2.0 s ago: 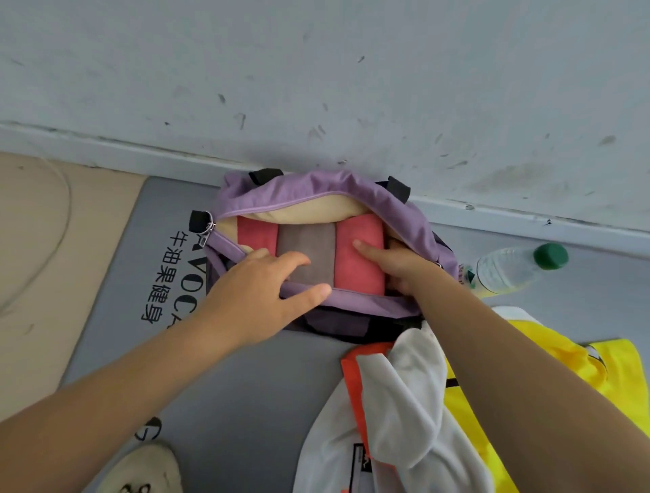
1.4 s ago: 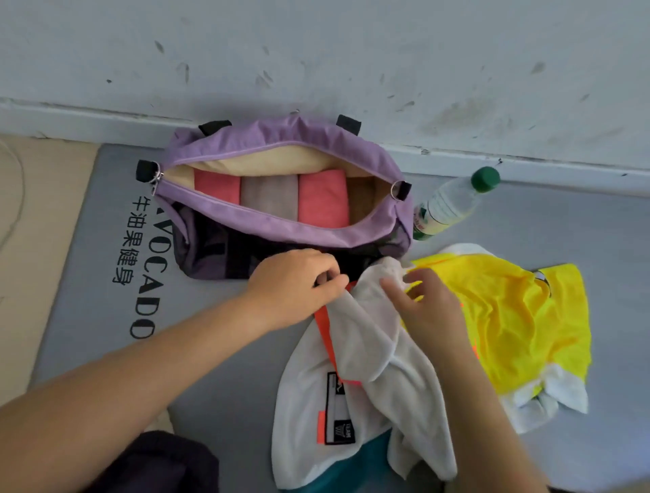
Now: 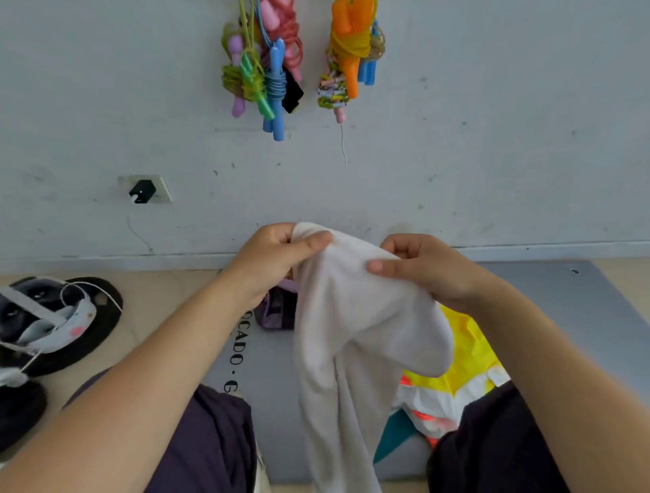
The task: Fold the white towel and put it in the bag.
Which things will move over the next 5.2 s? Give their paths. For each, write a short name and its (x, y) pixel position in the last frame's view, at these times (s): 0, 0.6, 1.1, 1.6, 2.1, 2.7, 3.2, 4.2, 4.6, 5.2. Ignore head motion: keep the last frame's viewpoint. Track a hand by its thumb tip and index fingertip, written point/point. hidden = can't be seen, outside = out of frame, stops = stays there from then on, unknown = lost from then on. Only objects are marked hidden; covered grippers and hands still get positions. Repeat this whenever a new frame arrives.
white towel: (350, 335) (344, 341) (354, 345) (334, 321) (349, 318) (334, 324) (343, 315) (352, 307) (321, 331) (383, 336)
left hand: (335, 243)/(331, 246) (348, 259)/(350, 267) (362, 265)/(364, 277) (333, 260)/(325, 273) (327, 257)/(311, 274) (319, 263)/(299, 273) (327, 267)/(310, 276) (321, 236)/(318, 246) (349, 254)/(350, 259) (356, 257)/(364, 265)
right hand: (367, 270)/(382, 270) (355, 282)/(360, 275) (361, 260)/(365, 275) (390, 246)/(391, 243) (406, 233)/(408, 244) (399, 238)/(405, 248) (403, 235)/(406, 244) (379, 271)/(371, 267) (365, 277)/(372, 278) (360, 267)/(366, 269)

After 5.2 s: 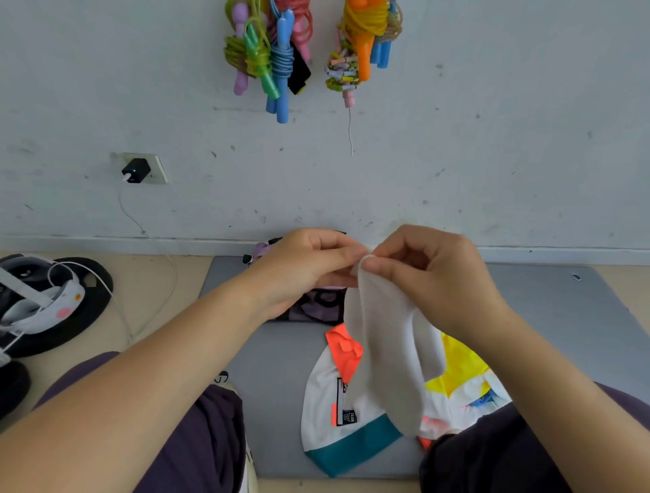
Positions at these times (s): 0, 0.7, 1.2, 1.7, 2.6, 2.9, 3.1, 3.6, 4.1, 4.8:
white towel: (391, 341) (369, 333) (355, 319) (367, 297) (348, 290) (353, 280) (336, 326) (330, 329) (354, 330) (355, 308)
left hand: (361, 251)/(370, 260) (372, 267)/(377, 261) (319, 213)/(326, 215) (332, 255)/(333, 259) (267, 243)/(272, 250) (260, 209)/(254, 231) (269, 223)/(250, 240) (341, 264)/(343, 261) (366, 278)/(372, 267) (313, 247)/(318, 250)
right hand: (366, 262)/(373, 265) (368, 258)/(381, 249) (386, 284)/(393, 287) (394, 269)/(413, 270) (426, 245)/(423, 245) (438, 223)/(452, 239) (415, 248)/(439, 253) (362, 292)/(353, 277) (361, 272)/(374, 272) (395, 266)/(406, 259)

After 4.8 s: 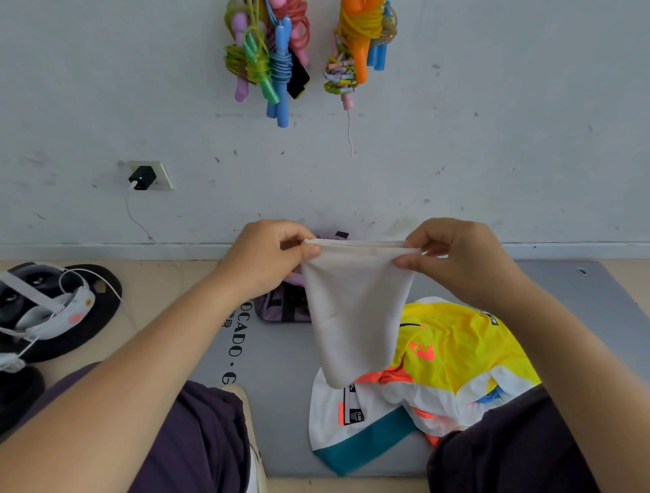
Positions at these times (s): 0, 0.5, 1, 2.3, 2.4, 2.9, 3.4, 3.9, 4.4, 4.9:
white towel: (357, 305) (367, 282) (352, 259) (360, 267) (361, 272) (376, 268) (362, 261) (359, 273) (338, 221) (325, 211)
left hand: (315, 247)/(320, 249) (327, 222)/(322, 236) (335, 237)/(344, 234) (328, 247)/(327, 238) (329, 244)/(321, 241) (345, 255)/(358, 243) (319, 219)/(310, 189) (331, 254)/(321, 255) (347, 213)/(361, 230) (310, 203)/(311, 210)
right hand: (395, 263)/(406, 255) (402, 229)/(413, 245) (388, 241)/(374, 246) (396, 248)/(398, 240) (398, 239)/(402, 243) (430, 192)/(403, 209) (396, 235)/(389, 227) (395, 257)/(399, 268) (323, 291)/(361, 253) (319, 202)/(320, 213)

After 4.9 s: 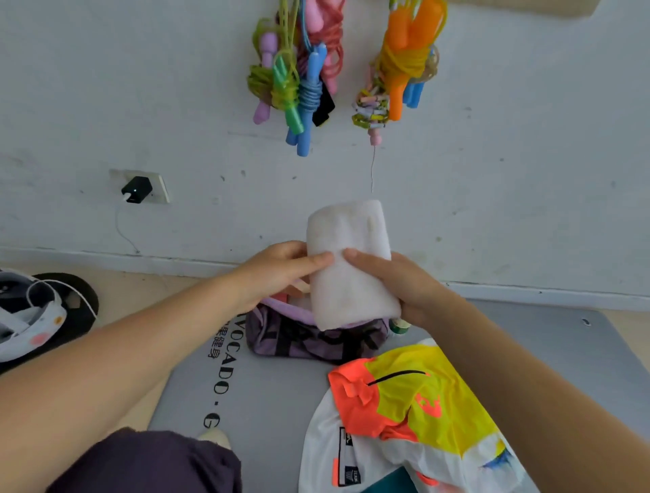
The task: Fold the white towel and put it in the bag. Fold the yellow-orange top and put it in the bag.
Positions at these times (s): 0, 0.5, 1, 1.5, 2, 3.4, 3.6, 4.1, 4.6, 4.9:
white towel: (351, 264) (332, 309) (312, 305) (304, 298) (357, 314) (353, 305) (360, 309) stops
yellow-orange zip top: (427, 401) (427, 401) (427, 401) (427, 401) (427, 401) (427, 401) (427, 401) (437, 400) (428, 324) (421, 436)
left hand: (336, 255)/(332, 257) (291, 330)/(287, 302) (278, 316)/(271, 294) (277, 309)/(272, 286) (308, 303)/(290, 276) (300, 300)/(284, 276) (314, 307)/(304, 295) (362, 358)/(346, 369) (517, 274)/(489, 264) unknown
right hand: (346, 254)/(342, 261) (328, 293)/(328, 303) (307, 304)/(313, 306) (305, 294)/(305, 294) (345, 298)/(367, 298) (342, 304)/(356, 302) (358, 315)/(362, 324) (384, 355)/(395, 355) (516, 258)/(522, 286) unknown

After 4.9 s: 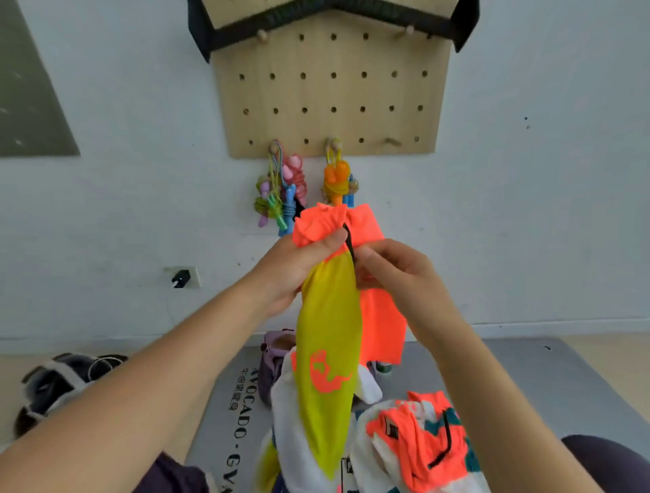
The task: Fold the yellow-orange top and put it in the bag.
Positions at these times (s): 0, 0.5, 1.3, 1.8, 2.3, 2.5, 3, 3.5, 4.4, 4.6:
yellow-orange zip top: (333, 341) (346, 374) (380, 358) (345, 353) (346, 355) (343, 358) outside outside outside outside
left hand: (347, 236)/(352, 230) (336, 244)/(343, 235) (345, 323)/(337, 327) (291, 277)/(294, 277) (261, 212)/(265, 213) (278, 250)/(280, 253) (297, 449)/(292, 446) (285, 442)/(271, 427) (266, 477)/(243, 474) (269, 474)/(258, 484)
right hand: (356, 250)/(355, 256) (362, 269)/(351, 274) (434, 304)/(458, 324) (424, 283)/(428, 298) (431, 212)/(433, 228) (403, 246)/(409, 261) (380, 444)/(386, 444) (368, 420)/(375, 412) (385, 459)/(398, 473) (395, 474)/(410, 475)

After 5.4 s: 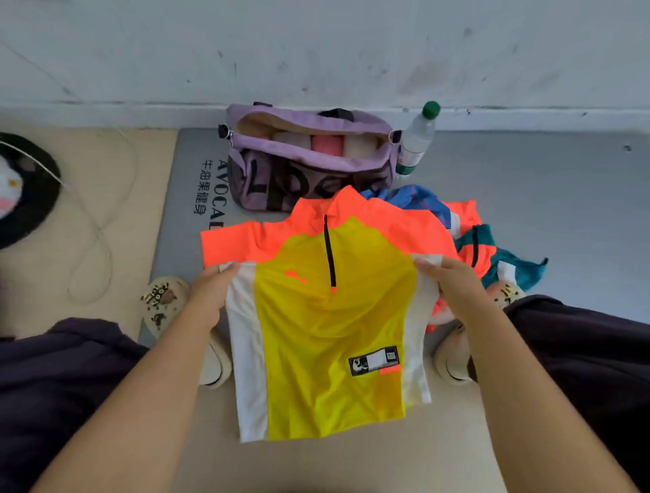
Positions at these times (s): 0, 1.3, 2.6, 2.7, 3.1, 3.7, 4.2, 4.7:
yellow-orange zip top: (330, 315) (345, 237) (338, 285) (339, 285) (341, 278) (340, 283) (336, 290) (334, 308)
left hand: (237, 261)/(234, 267) (145, 128)/(150, 141) (309, 284)/(299, 253) (308, 283)/(297, 253) (315, 286)/(302, 280) (314, 351)/(313, 363) (295, 368)/(293, 373) (318, 310)/(309, 305)
right hand: (415, 261)/(416, 272) (560, 113)/(545, 128) (372, 243)/(390, 239) (399, 233)/(410, 239) (397, 257)/(402, 263) (375, 340)/(375, 357) (374, 356)/(378, 367) (363, 298)/(373, 297)

